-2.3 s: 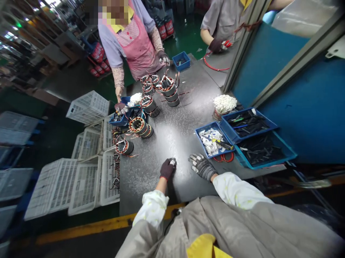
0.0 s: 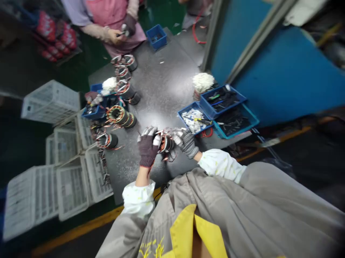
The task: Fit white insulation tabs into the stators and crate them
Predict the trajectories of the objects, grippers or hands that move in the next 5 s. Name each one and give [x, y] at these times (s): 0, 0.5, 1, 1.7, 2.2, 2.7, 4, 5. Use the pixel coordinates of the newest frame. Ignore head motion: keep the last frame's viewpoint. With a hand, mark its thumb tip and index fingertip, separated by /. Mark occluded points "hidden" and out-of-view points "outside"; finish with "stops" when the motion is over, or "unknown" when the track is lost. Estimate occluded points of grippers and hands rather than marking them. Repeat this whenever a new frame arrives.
left hand: [159, 136]/[158, 128] [159, 135]/[158, 127] [157, 134]/[158, 131] [157, 134]/[158, 132] [158, 134]/[159, 131] [165, 136]/[164, 132] stops
right hand: [176, 137]/[172, 135] [232, 123]/[235, 124] [205, 125]/[205, 125] [174, 126]/[174, 125] [166, 134]/[163, 136] [197, 128]/[196, 124] [184, 130]/[183, 130] [187, 129]/[184, 129]

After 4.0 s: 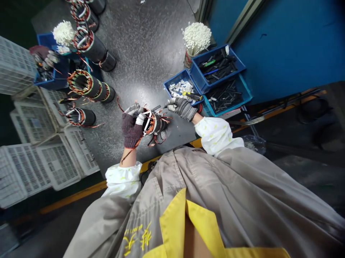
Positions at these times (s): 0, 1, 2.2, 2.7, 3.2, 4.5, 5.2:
right hand: [166, 107]/[165, 108] [168, 106]/[165, 106] [159, 108]/[160, 107] [170, 119]/[173, 120] [166, 119]/[168, 117] unknown

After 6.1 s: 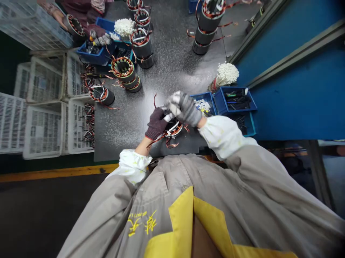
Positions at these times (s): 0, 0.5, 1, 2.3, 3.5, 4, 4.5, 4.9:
copper-wound stator: [172, 125] [172, 123] [171, 121] [137, 117] [134, 118] stops
left hand: [171, 115]/[168, 112] [161, 120]/[158, 116] [161, 120]/[159, 117] [148, 120]/[141, 116] [167, 127]/[165, 119] [168, 128]/[163, 117] [167, 128]/[163, 118] [173, 118]/[168, 117]
right hand: [164, 104]/[161, 106] [180, 116]/[173, 118] [186, 110]/[176, 110] [172, 138]/[170, 135] [180, 110]/[179, 114] [172, 101]/[172, 108] [166, 103]/[167, 112] [180, 97]/[182, 107]

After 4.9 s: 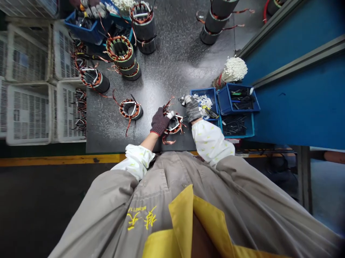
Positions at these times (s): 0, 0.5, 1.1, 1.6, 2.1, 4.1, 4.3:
copper-wound stator: [173, 123] [171, 123] [149, 97] stops
left hand: [173, 113]/[167, 111] [178, 130]/[174, 119] [158, 104]/[155, 101] [170, 126]/[168, 122] [166, 116]/[167, 109] unknown

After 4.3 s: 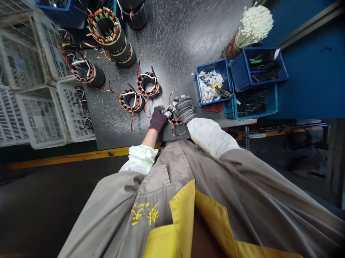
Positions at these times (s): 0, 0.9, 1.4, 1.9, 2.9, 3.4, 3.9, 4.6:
copper-wound stator: [132, 101] [132, 101] [128, 101] [116, 95] [117, 90] stops
copper-wound stator: [149, 85] [149, 85] [147, 86] [140, 94] stops
copper-wound stator: [175, 115] [178, 114] [129, 113] stops
right hand: [170, 109]/[172, 105] [172, 91]/[171, 94] [155, 92]/[155, 92] [134, 99]/[137, 105] unknown

